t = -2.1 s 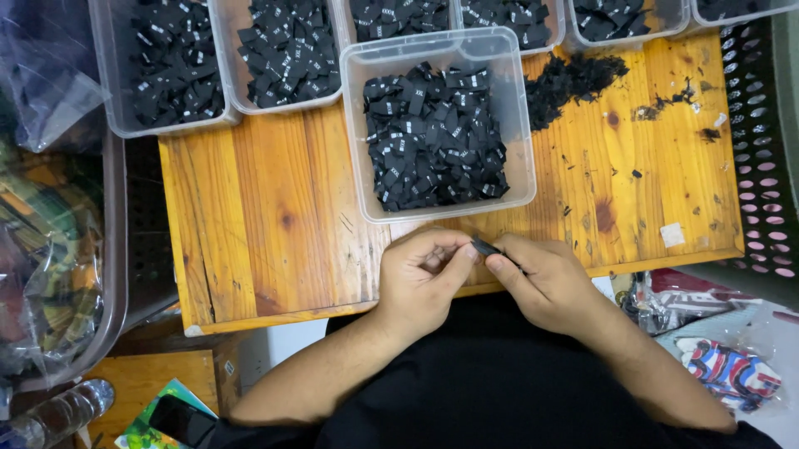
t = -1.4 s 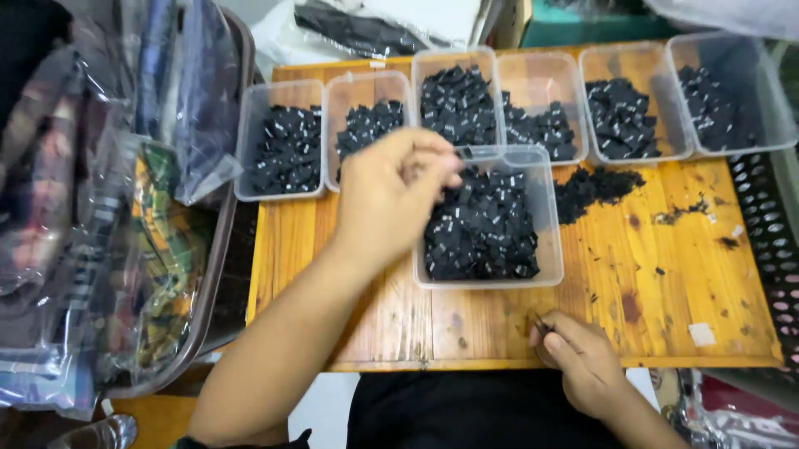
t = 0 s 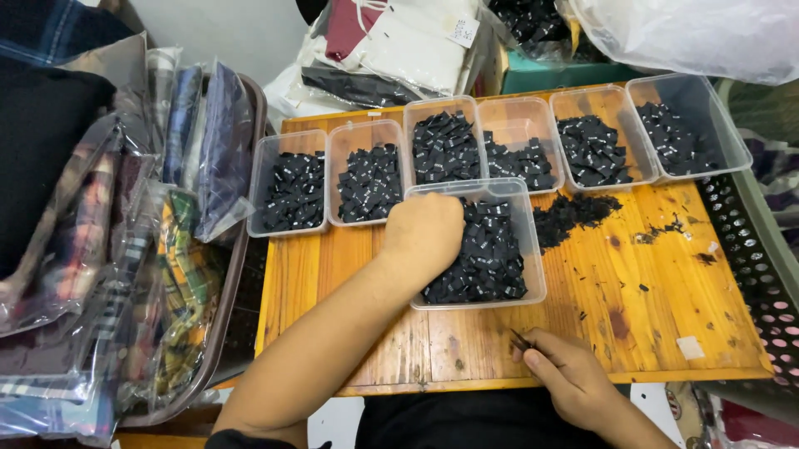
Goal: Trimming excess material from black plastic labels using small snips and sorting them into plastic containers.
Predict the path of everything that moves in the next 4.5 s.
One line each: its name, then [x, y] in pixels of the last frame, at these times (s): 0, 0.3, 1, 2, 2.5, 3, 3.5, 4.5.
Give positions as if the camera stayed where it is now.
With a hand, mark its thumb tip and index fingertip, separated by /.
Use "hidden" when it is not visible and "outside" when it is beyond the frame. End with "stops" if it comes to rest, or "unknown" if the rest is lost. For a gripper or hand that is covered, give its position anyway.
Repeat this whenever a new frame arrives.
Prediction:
small black thread snips: [522, 342] [518, 340] [516, 335] [559, 349] [565, 341] [563, 340] [564, 338] hidden
small black label: hidden hidden hidden [525, 355] [527, 347] [526, 344] [527, 343] [521, 337]
left hand: [440, 219]/[447, 229] [464, 221]/[453, 230] [485, 251]/[485, 223] [529, 360]/[535, 332] [526, 347]/[531, 347] [528, 347]/[531, 341] [525, 344]/[527, 340] [519, 339]/[520, 335]
right hand: [529, 350]/[517, 362] [527, 349]/[511, 358] [528, 346]/[506, 349] [525, 361]/[531, 361] [534, 352]/[533, 345] [531, 352]/[532, 344] [533, 349]/[533, 342] [553, 336]/[528, 348]

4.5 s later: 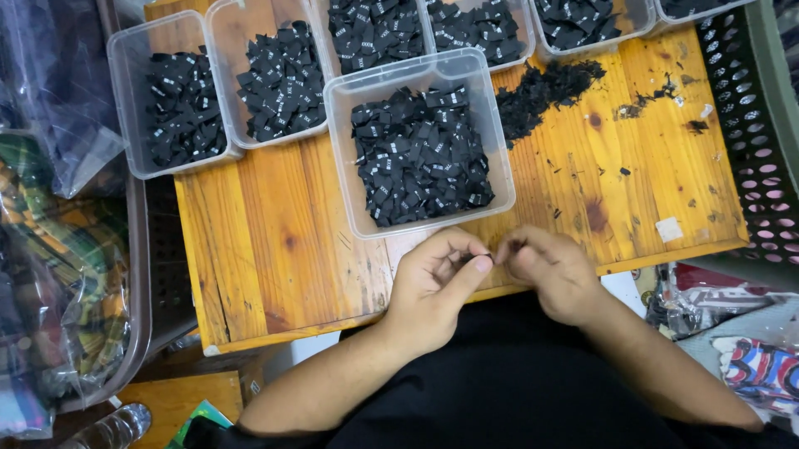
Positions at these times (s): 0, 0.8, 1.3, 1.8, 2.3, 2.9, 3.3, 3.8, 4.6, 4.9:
small black thread snips: hidden [513, 263] [511, 261] [504, 259] [496, 260] [496, 261] [497, 261] [497, 261] [501, 257] [530, 253]
small black label: [488, 256] [490, 264] [492, 264] [486, 259] [468, 252] [471, 252] [472, 252] [472, 252] [473, 253] [492, 264]
left hand: [485, 259]/[486, 254] [486, 264]/[487, 261] [485, 263]/[486, 260] [483, 261]/[487, 254] [470, 257]/[469, 246] [470, 257]/[469, 246] [472, 258]/[470, 247] [472, 258]/[471, 250] [472, 259]/[471, 250] [492, 268]/[492, 258]
right hand: [524, 246]/[497, 261] [499, 263]/[496, 272] [502, 257]/[492, 268] [506, 251]/[491, 275] [495, 256]/[485, 275] [498, 258]/[487, 278] [500, 259]/[486, 279] [499, 260]/[487, 278] [502, 254]/[493, 278] [500, 262]/[499, 257]

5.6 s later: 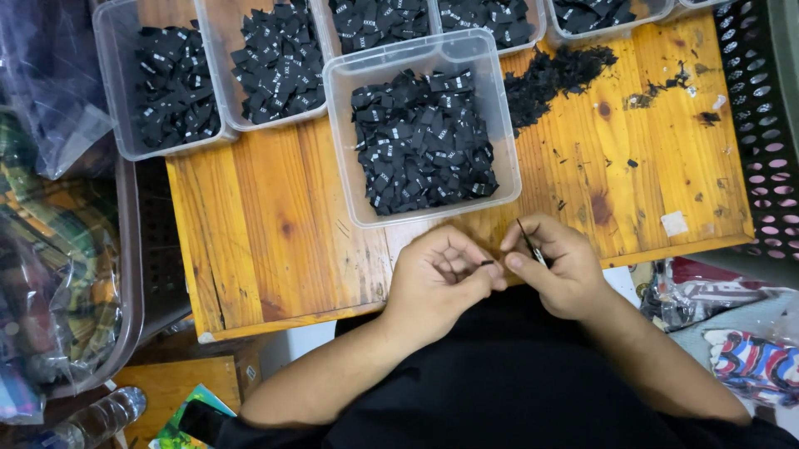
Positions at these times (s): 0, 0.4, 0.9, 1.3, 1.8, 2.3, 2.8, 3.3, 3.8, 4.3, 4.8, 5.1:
small black thread snips: [532, 244] [531, 243] [528, 243] [522, 253] [498, 254] stops
small black label: [487, 262] [496, 255] [493, 250] [479, 242] [479, 248] [482, 250] stops
left hand: [499, 272]/[491, 262] [489, 264]/[493, 254] [490, 259]/[493, 246] [473, 245]/[478, 240] [474, 251]/[478, 246] [476, 252]/[480, 247] [478, 252]/[482, 247] [478, 250]/[482, 245] [478, 247]/[483, 244] [483, 251]/[485, 249] stops
right hand: [507, 253]/[500, 244] [504, 251]/[498, 247] [501, 248]/[499, 250] [505, 254]/[492, 249] [504, 254]/[486, 265] [499, 256]/[485, 269] [502, 256]/[486, 268] [501, 257]/[488, 266] [500, 254]/[492, 266] stops

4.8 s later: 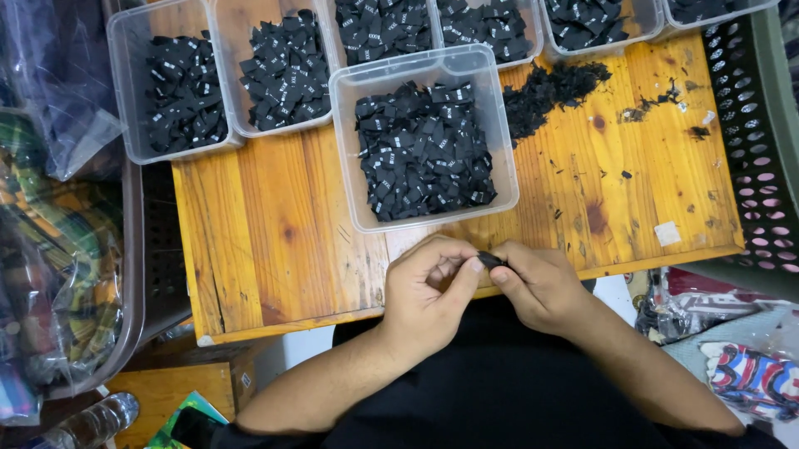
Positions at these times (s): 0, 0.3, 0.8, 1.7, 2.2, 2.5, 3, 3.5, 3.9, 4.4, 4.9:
small black thread snips: [496, 262] [494, 262] [503, 257] [530, 263] [536, 258] [536, 262] [505, 258] [498, 266] stops
left hand: [479, 258]/[482, 258] [475, 259]/[478, 259] [472, 255]/[477, 248] [473, 262]/[467, 240] [486, 268]/[483, 251] [497, 267]/[494, 249] [476, 255]/[483, 254] [476, 255]/[480, 254] [481, 257]/[484, 259] stops
right hand: [496, 262]/[489, 277] [495, 261]/[488, 279] [507, 255]/[492, 248] [500, 261]/[495, 246] [502, 263]/[498, 257] [501, 265]/[501, 261] [507, 262]/[483, 267] [501, 271]/[488, 281] stops

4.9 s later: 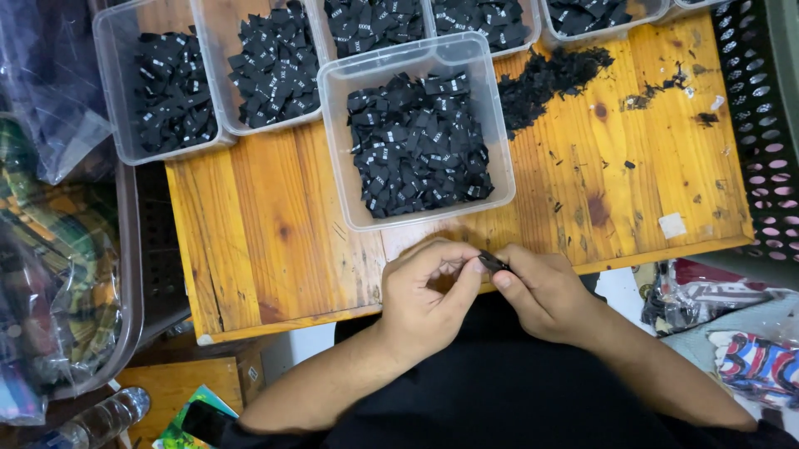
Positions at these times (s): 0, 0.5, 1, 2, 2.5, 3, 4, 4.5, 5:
small black label: [482, 257] [480, 257] [481, 258] [482, 259] [479, 258] [474, 254] [467, 251] [471, 255] [472, 256]

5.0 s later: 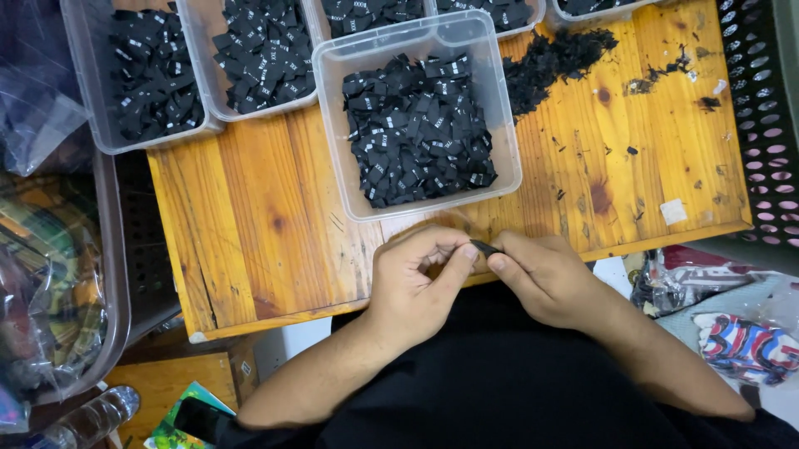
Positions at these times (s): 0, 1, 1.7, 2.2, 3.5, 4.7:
small black thread snips: [491, 251] [532, 232] [541, 217] [541, 229] [525, 235] [525, 238]
small black label: [477, 244] [486, 245] [497, 239] [492, 248] hidden hidden
left hand: [470, 244]/[475, 253] [482, 254]/[486, 219] [477, 250]/[488, 243] [476, 257]/[475, 262] [261, 81]/[272, 97] [365, 90]/[376, 98]
right hand: [495, 250]/[499, 276] [501, 250]/[498, 235] [509, 235]/[507, 233] [550, 251]/[509, 217] [510, 256]/[495, 219] [500, 257]/[495, 223]

